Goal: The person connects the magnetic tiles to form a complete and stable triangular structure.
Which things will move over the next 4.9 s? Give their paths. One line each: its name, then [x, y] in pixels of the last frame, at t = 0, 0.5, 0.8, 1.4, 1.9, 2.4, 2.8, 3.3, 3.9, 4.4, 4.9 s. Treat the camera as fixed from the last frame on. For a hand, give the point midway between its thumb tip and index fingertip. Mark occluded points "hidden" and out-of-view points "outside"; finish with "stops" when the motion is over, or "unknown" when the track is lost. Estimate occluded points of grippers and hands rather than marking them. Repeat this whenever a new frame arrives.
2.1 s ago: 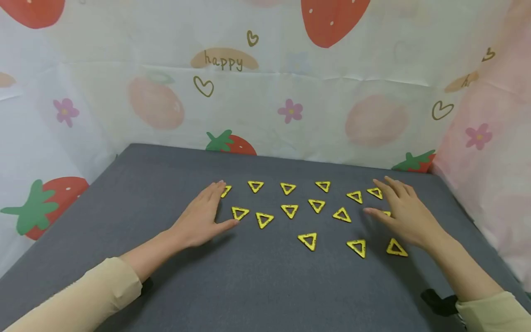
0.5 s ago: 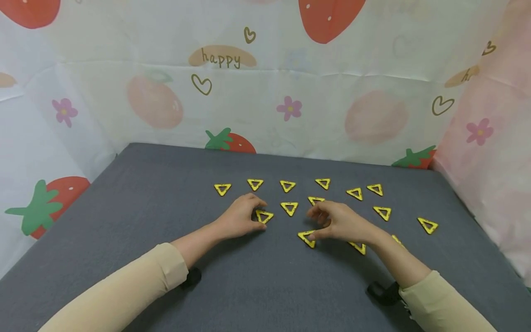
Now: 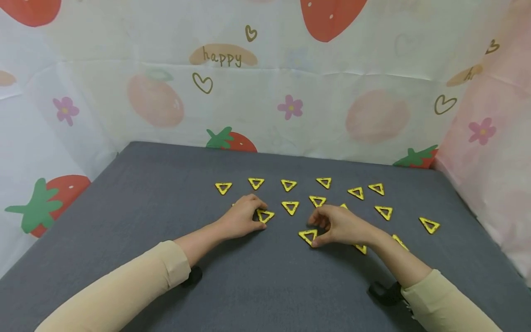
yellow and red triangular magnetic tile: [265, 216] [265, 216] [266, 216] [268, 218] [286, 248] [288, 263] stops
yellow and red triangular magnetic tile: [309, 237] [309, 237] [309, 237] [309, 237] [309, 237] [309, 237] [309, 237] [310, 237] [309, 239] [302, 252] [299, 257]
left hand: [264, 214] [265, 214] [266, 215] [268, 217] [284, 245] [287, 259] [284, 253] stops
right hand: [304, 230] [303, 234] [303, 234] [303, 234] [303, 234] [303, 234] [303, 234] [304, 235] [306, 232] [298, 240] [293, 245]

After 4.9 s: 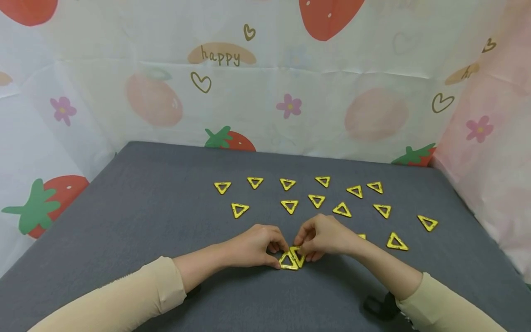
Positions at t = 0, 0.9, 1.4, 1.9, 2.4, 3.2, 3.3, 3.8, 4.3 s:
left hand: [281, 254] [281, 254] [281, 254] [279, 247] [251, 199] [236, 204] stops
right hand: [292, 244] [286, 251] stops

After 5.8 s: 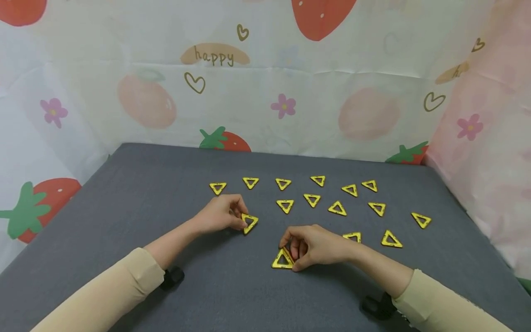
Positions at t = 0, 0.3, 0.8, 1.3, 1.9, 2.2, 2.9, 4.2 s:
yellow and red triangular magnetic tile: [249, 222] [260, 236] [269, 248] [273, 253] [277, 255] stops
left hand: [245, 217] [256, 230] [265, 241] [268, 247] [276, 249] stops

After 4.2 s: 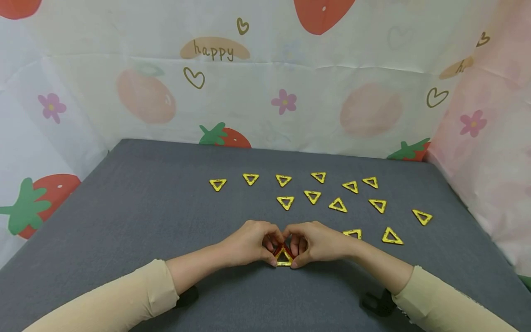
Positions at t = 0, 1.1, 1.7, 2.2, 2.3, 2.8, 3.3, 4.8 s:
yellow and red triangular magnetic tile: [217, 184] [217, 184] [217, 184] [218, 183] [218, 183] [218, 184] [215, 180] [260, 207]
left hand: [277, 249] [222, 168] [219, 172] [218, 181] [219, 182] [219, 182] [216, 178] [259, 204]

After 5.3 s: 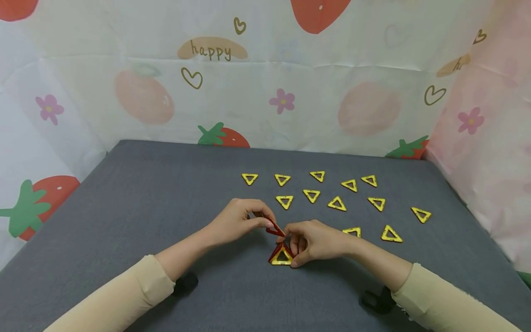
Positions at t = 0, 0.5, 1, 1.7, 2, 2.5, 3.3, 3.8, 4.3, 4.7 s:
yellow and red triangular magnetic tile: [281, 258] [281, 260] [283, 260] [282, 260] [281, 260] [283, 260] [277, 249] [251, 213] [223, 184] [208, 176]
yellow and red triangular magnetic tile: [288, 252] [289, 253] [289, 255] [288, 253] [286, 253] [287, 253] [281, 242] [255, 207] [227, 179] [212, 171]
yellow and red triangular magnetic tile: [275, 253] hidden hidden [277, 252] [278, 252] [279, 251] [274, 242] [248, 207] [221, 179] [205, 170]
yellow and red triangular magnetic tile: [275, 231] [283, 256] [283, 258] [281, 257] [281, 256] [283, 256] [277, 246] [251, 210] [223, 182] [208, 174]
left hand: [271, 221] [283, 246] [283, 251] [277, 247] [275, 249] [274, 252] [269, 242] [245, 206] [219, 179] [205, 172]
right hand: [280, 249] [282, 250] [281, 250] [281, 248] [284, 250] [285, 253] [279, 244] [255, 210] [228, 182] [215, 175]

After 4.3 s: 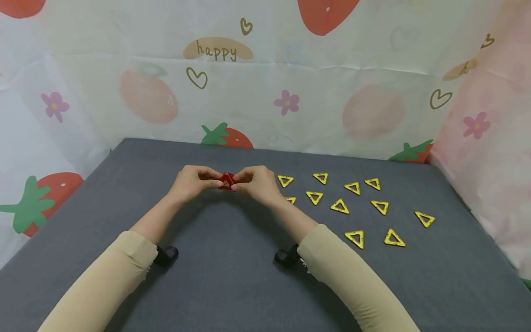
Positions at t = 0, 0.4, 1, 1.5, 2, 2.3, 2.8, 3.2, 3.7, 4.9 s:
yellow and red triangular magnetic tile: [227, 184] [211, 176] [207, 185] stops
yellow and red triangular magnetic tile: [231, 180] [215, 171] [210, 179] stops
yellow and red triangular magnetic tile: [224, 179] [209, 170] [203, 178] stops
yellow and red triangular magnetic tile: [227, 183] [211, 174] [206, 182] stops
left hand: [222, 179] [208, 172] [204, 178] [204, 179] [206, 179] [206, 177] [208, 168] [226, 165] [271, 184] [284, 197]
right hand: [231, 183] [218, 175] [214, 179] [213, 180] [213, 179] [213, 178] [223, 167] [249, 158] [289, 171] [344, 230]

